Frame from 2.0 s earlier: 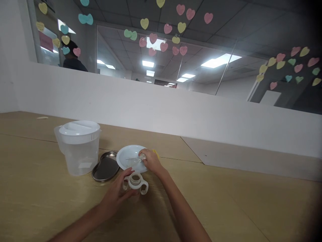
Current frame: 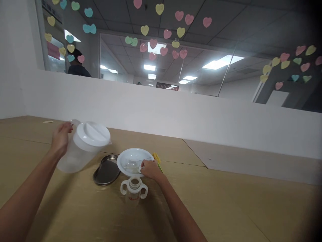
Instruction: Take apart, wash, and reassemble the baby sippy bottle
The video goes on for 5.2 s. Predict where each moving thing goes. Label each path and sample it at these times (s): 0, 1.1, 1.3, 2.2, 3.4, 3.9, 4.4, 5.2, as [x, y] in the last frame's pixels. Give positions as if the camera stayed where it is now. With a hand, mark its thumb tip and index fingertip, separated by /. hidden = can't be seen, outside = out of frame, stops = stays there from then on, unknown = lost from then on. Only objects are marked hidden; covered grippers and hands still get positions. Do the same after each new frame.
translucent pitcher with white lid: hidden [108, 147] [108, 147] [108, 158] hidden [85, 149] [87, 148] [87, 148]
yellow sponge brush with green handle: [157, 161] [157, 161] [157, 161] [157, 161] [157, 161] [158, 166] [168, 158] [159, 159]
right hand: [143, 168]/[142, 167] [139, 161]/[139, 154] [139, 161]/[139, 157] [147, 169]/[143, 166] [151, 163]/[149, 158] [162, 178]/[163, 178] [167, 175]/[163, 173] [160, 182]/[156, 180]

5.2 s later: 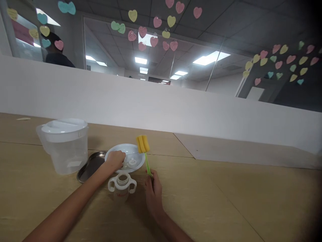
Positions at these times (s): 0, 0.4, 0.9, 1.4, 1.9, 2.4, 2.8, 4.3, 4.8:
weighted straw with clear disc: hidden hidden [125, 147] [127, 143] [125, 147] [129, 148] [129, 147] hidden [88, 173]
left hand: [120, 163]/[122, 162] [120, 157]/[122, 157] [127, 145]/[127, 144] [132, 143]/[132, 142] [124, 147]/[124, 151] [128, 147]/[127, 152] [130, 145]/[130, 150] unknown
right hand: [148, 175]/[145, 173] [146, 176]/[142, 175] [146, 176]/[142, 176] [147, 173]/[142, 176] [149, 171]/[144, 177] [143, 176]/[141, 184] [145, 174]/[143, 183] stops

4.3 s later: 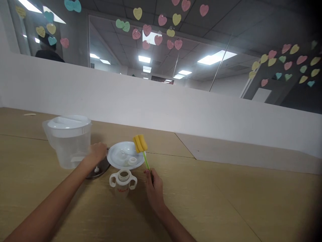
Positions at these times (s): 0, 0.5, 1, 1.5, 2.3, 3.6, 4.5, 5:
yellow sponge brush with green handle: [143, 152] [142, 153] [142, 153] [136, 155] [141, 160] [146, 151] [142, 153] [141, 153]
clear dome bottle cap: hidden [125, 159] [127, 140] [125, 136] [137, 150] [106, 141] [104, 149] [103, 153]
right hand: [147, 171]/[145, 178] [147, 171]/[144, 178] [146, 171]/[144, 178] [142, 175]/[141, 183] [145, 177]/[143, 186] [150, 169]/[146, 176] [146, 171]/[143, 178] [146, 171]/[143, 178]

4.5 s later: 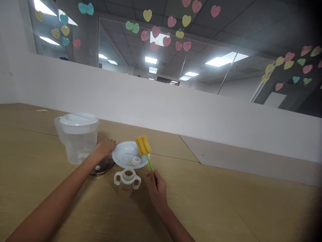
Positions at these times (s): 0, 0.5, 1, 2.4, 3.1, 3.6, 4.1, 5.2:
white screw collar ring: [136, 161] [136, 161] [136, 161] [136, 161] [136, 161] [134, 142] [139, 137] [131, 139]
clear silicone nipple: [129, 163] hidden hidden [115, 142] hidden hidden hidden [107, 163]
left hand: [110, 149]/[118, 144] [127, 158]/[131, 159] [125, 155]/[131, 157] [114, 139]/[113, 139] [123, 153]/[124, 153] [132, 142]/[132, 145] [134, 133]/[135, 138] [129, 137]/[131, 134]

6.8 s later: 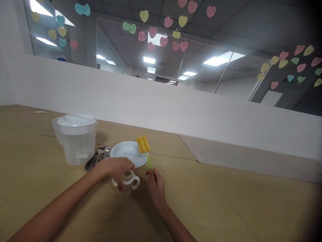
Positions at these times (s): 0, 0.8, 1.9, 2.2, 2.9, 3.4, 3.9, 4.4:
sippy bottle with white handles: [126, 184] [123, 138] [114, 133] [124, 138] [132, 186] [130, 184] stops
yellow sponge brush with green handle: [146, 153] [138, 160] [151, 152] [159, 160] [148, 165] [144, 175] stops
thin wire straw brush: [134, 154] [134, 154] [134, 154] [134, 154] [134, 154] [135, 155] [132, 150] [134, 142]
left hand: [121, 191]/[133, 175] [128, 140]/[134, 140] [122, 137]/[128, 134] [129, 145]/[128, 131] [133, 194]/[136, 181] [114, 155]/[113, 154] [108, 151]/[105, 151] [106, 146]/[106, 146]
right hand: [150, 170]/[146, 176] [144, 175]/[143, 185] [158, 165]/[157, 162] [162, 166]/[161, 164] [153, 169]/[150, 164] [148, 158]/[146, 155] [139, 146]/[138, 145] [141, 133]/[138, 134]

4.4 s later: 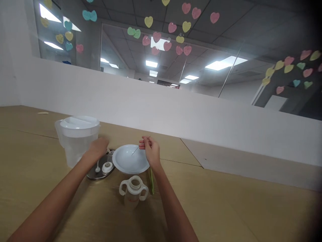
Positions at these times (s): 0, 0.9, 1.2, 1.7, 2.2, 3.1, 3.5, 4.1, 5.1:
weighted straw with clear disc: [98, 163] [129, 149] [129, 149] [129, 149] [132, 146] [138, 148] [130, 146] [133, 162] [139, 159]
thin wire straw brush: [139, 147] [154, 147] [155, 148] [146, 146] [142, 141] [162, 140] [171, 137] [141, 153] hidden
left hand: [108, 150]/[108, 149] [128, 150]/[129, 153] [127, 150]/[130, 153] [132, 150]/[133, 154] [133, 148]/[135, 151] [140, 149]/[143, 148] [132, 146]/[134, 145] [133, 164]/[134, 167] [143, 160]/[144, 166]
right hand: [145, 137]/[142, 138] [159, 146]/[148, 147] [160, 146]/[151, 146] [149, 144]/[141, 146] [148, 136]/[142, 139] [184, 128]/[175, 136] [192, 128]/[185, 135] [149, 151]/[146, 153] [141, 157]/[142, 147]

